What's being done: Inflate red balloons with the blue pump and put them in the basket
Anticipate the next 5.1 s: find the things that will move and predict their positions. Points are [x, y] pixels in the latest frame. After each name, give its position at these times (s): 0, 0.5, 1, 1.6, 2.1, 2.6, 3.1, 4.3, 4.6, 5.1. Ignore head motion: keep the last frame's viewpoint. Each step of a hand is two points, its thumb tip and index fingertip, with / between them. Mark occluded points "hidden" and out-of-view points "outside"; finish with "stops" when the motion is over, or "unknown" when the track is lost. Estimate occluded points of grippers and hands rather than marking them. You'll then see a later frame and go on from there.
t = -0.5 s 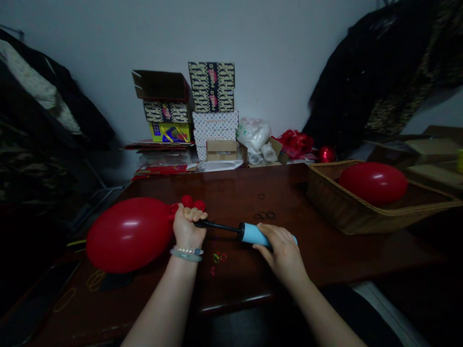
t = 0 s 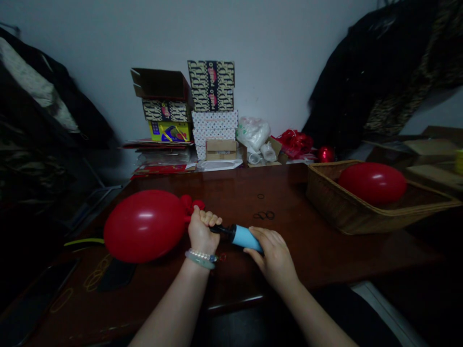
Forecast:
red balloon: [145, 226] [122, 230] [149, 220] [125, 231] [147, 222] [110, 228] [136, 226] [145, 224] [140, 229] [123, 237]
blue hand pump: [251, 240] [257, 234] [251, 241] [256, 235] [250, 240] [258, 233] [252, 239] [251, 241] [250, 238] [256, 234]
left hand: [199, 205]/[201, 222] [180, 203]/[179, 218] [200, 204]/[202, 223] [178, 204]/[179, 219] [202, 206]/[203, 223] [176, 203]/[176, 218] [194, 203]/[194, 221] [201, 204]/[202, 223] [190, 202]/[191, 220] [181, 205]/[181, 220]
right hand: [247, 248]/[249, 230] [257, 243]/[259, 225] [247, 249]/[249, 231] [257, 243]/[258, 226] [246, 248]/[248, 232] [259, 243]/[260, 225] [249, 248]/[251, 230] [247, 250]/[249, 231] [249, 248]/[251, 228] [257, 244]/[258, 226]

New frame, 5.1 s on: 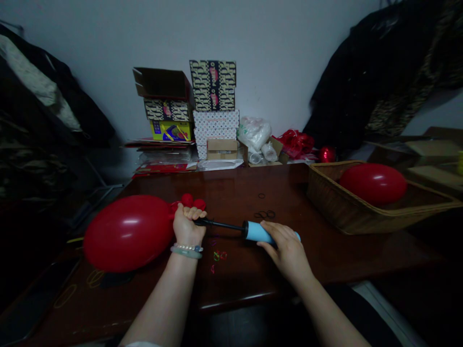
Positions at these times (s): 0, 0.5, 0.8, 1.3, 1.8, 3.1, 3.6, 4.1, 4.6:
red balloon: [130, 233] [147, 226] [132, 236] [141, 231] [131, 229] [118, 235] [149, 230] [121, 233] [148, 230]
left hand: [184, 203]/[185, 218] [203, 205]/[205, 222] [186, 204]/[188, 218] [198, 204]/[200, 220] [187, 201]/[188, 217] [181, 201]/[183, 217] [202, 204]/[204, 222] [180, 202]/[182, 217] [200, 203]/[203, 221]

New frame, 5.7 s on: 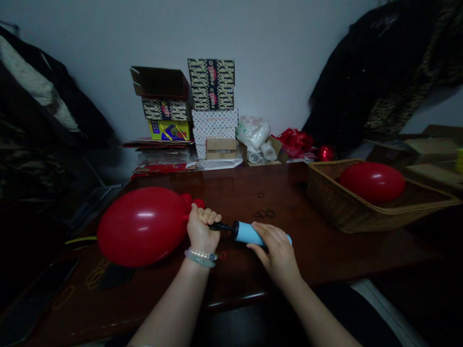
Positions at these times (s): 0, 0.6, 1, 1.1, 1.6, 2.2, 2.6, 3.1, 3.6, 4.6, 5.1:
red balloon: [143, 227] [97, 237] [132, 228] [143, 230] [114, 231] [140, 229] [144, 223] [104, 236] [156, 222] [147, 223] [92, 240]
left hand: [196, 202]/[198, 221] [171, 200]/[173, 217] [194, 201]/[196, 220] [199, 202]/[202, 222] [176, 201]/[178, 217] [196, 201]/[198, 220] [192, 199]/[196, 220] [184, 200]/[186, 218] [200, 202]/[203, 222] [195, 201]/[198, 220] [175, 201]/[177, 217]

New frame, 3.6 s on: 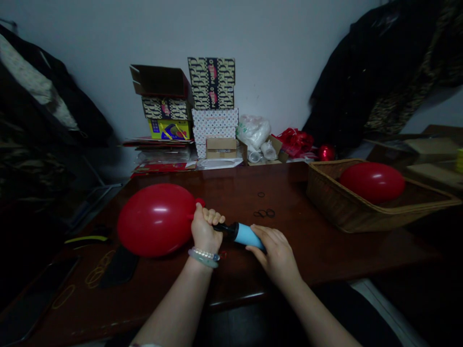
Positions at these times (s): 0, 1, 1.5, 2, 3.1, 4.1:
red balloon: [156, 221] [148, 222] [92, 238] [144, 224] [149, 226] [148, 228]
left hand: [201, 201]/[204, 221] [196, 200]/[199, 219] [175, 200]/[178, 216] [200, 202]/[203, 221] stops
right hand: [249, 247]/[251, 229] [250, 245]/[251, 228] [258, 239]/[259, 223] [249, 245]/[250, 227] stops

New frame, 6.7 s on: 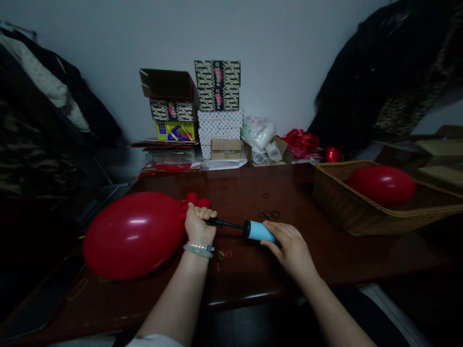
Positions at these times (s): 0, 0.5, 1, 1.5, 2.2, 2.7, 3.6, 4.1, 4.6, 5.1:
red balloon: [135, 235] [135, 231] [135, 233] [135, 234] [141, 230] [153, 224] [125, 214] [161, 202] [188, 193] [208, 187]
blue hand pump: [261, 232] [264, 232] [258, 238] [262, 231] [257, 238] [259, 240] [298, 230] [300, 233] [301, 236] [311, 244]
right hand: [264, 242]/[264, 224] [266, 242]/[266, 224] [256, 247]/[257, 229] [268, 241]/[268, 223] [256, 247]/[257, 227] [253, 250]/[243, 233] [286, 229]/[279, 214] [294, 229]/[282, 218] [296, 231]/[283, 220] [266, 223]/[264, 214]

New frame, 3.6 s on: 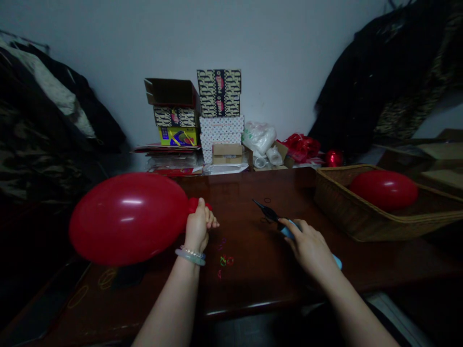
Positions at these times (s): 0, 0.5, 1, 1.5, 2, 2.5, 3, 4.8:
red balloon: [130, 219] [165, 207] [190, 198] [210, 192] [244, 185] [248, 187] [251, 184] [293, 247]
blue hand pump: [300, 236] [303, 239] [304, 242] [314, 250] stops
right hand: [288, 235]/[281, 219] [296, 234]/[284, 223] [299, 237]/[285, 225] [268, 229]/[266, 219] [248, 229]/[248, 224] [257, 225]/[258, 233] [260, 228]/[255, 232] [205, 300]/[198, 239]

